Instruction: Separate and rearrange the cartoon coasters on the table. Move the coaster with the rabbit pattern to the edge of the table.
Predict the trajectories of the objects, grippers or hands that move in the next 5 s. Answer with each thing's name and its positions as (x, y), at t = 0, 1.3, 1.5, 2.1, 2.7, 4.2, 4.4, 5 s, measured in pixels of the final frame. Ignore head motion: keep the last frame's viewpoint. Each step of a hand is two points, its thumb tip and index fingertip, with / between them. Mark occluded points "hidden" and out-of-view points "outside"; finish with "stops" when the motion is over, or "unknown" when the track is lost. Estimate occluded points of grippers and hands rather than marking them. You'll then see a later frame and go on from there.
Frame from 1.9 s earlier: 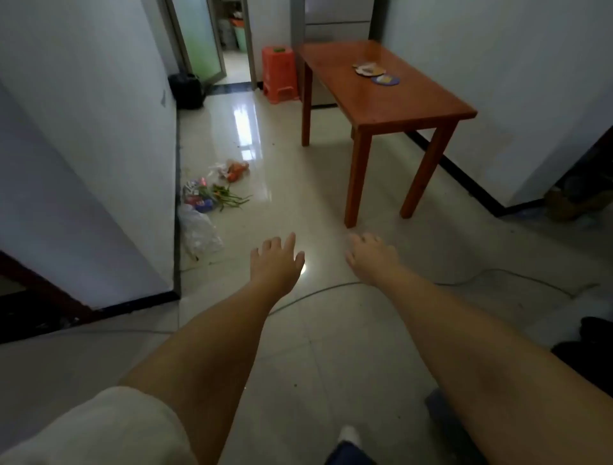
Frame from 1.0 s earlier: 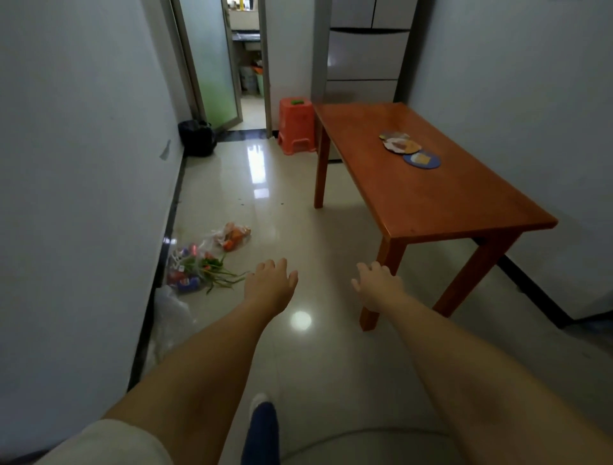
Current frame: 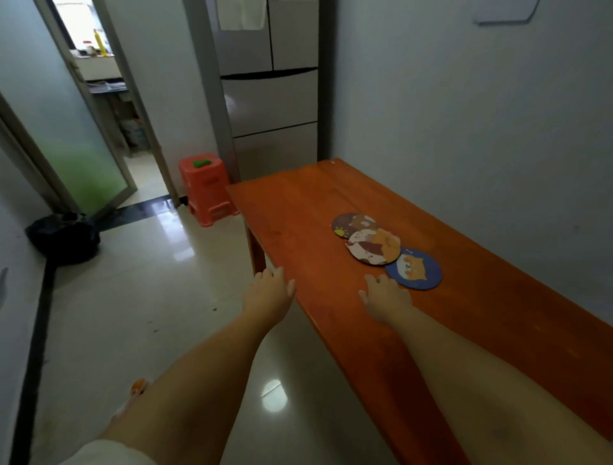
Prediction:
orange Meow cat coaster: (374, 246) (357, 226) (321, 209) (280, 206) stops
brown bear and sun coaster: (352, 225) (352, 225) (352, 225) (352, 225) (354, 227) (389, 334) stops
left hand: (293, 279)/(282, 275) (342, 220)/(339, 216) (310, 202)/(307, 199) (274, 197)/(273, 197) (342, 215)/(341, 219) (385, 294)/(387, 286) (369, 247)/(365, 245) (366, 228)/(359, 222)
right hand: (360, 290)/(367, 278) (380, 228)/(381, 233) (343, 212)/(344, 217) (294, 210)/(304, 211) (369, 232)/(382, 238) (421, 333)/(439, 338) (407, 285)/(415, 289) (386, 253)/(386, 249)

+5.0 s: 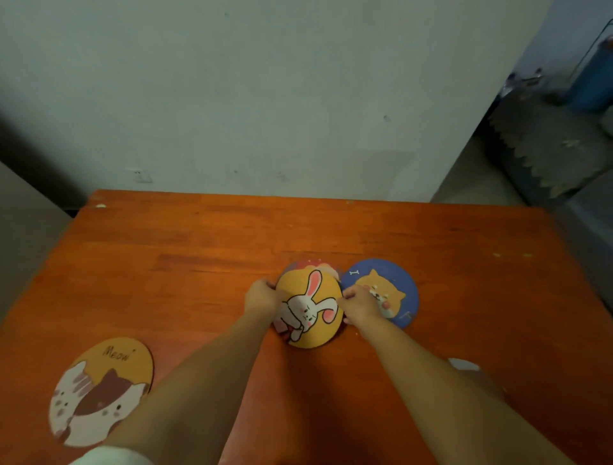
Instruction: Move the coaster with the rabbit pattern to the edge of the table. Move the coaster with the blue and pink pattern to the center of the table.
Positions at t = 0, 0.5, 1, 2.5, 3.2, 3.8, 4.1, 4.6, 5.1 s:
yellow rabbit coaster: (308, 307) (497, 350) outside (555, 325) stops
left hand: (284, 289)/(276, 295) (447, 314)/(449, 326) outside (547, 358)/(542, 373) (468, 231)/(461, 237) (424, 164)/(416, 176) (400, 208)/(399, 218) (421, 302)/(429, 303) (415, 319)/(424, 303)
right hand: (341, 301)/(344, 303) (536, 343)/(537, 344) outside (525, 290)/(526, 285) (474, 183)/(476, 186) (419, 130)/(419, 134) (382, 160)/(379, 164) (360, 244)/(353, 248) (354, 296)/(353, 284)

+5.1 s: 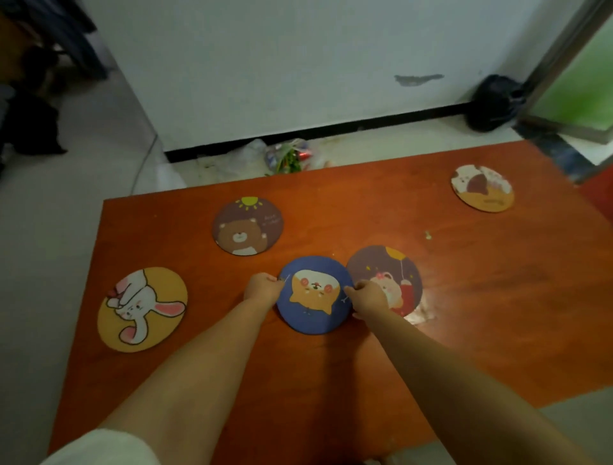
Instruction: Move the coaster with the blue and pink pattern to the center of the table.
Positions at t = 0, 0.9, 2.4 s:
blue shiba dog coaster: (314, 294) (265, 395) (308, 401)
purple coaster with pink bear and balloon: (385, 281) (385, 281) (512, 312)
left hand: (283, 279)/(278, 289) (229, 378)/(217, 371) (477, 305)/(485, 309)
right hand: (343, 288)/(347, 300) (301, 368)/(311, 350) (535, 296)/(536, 300)

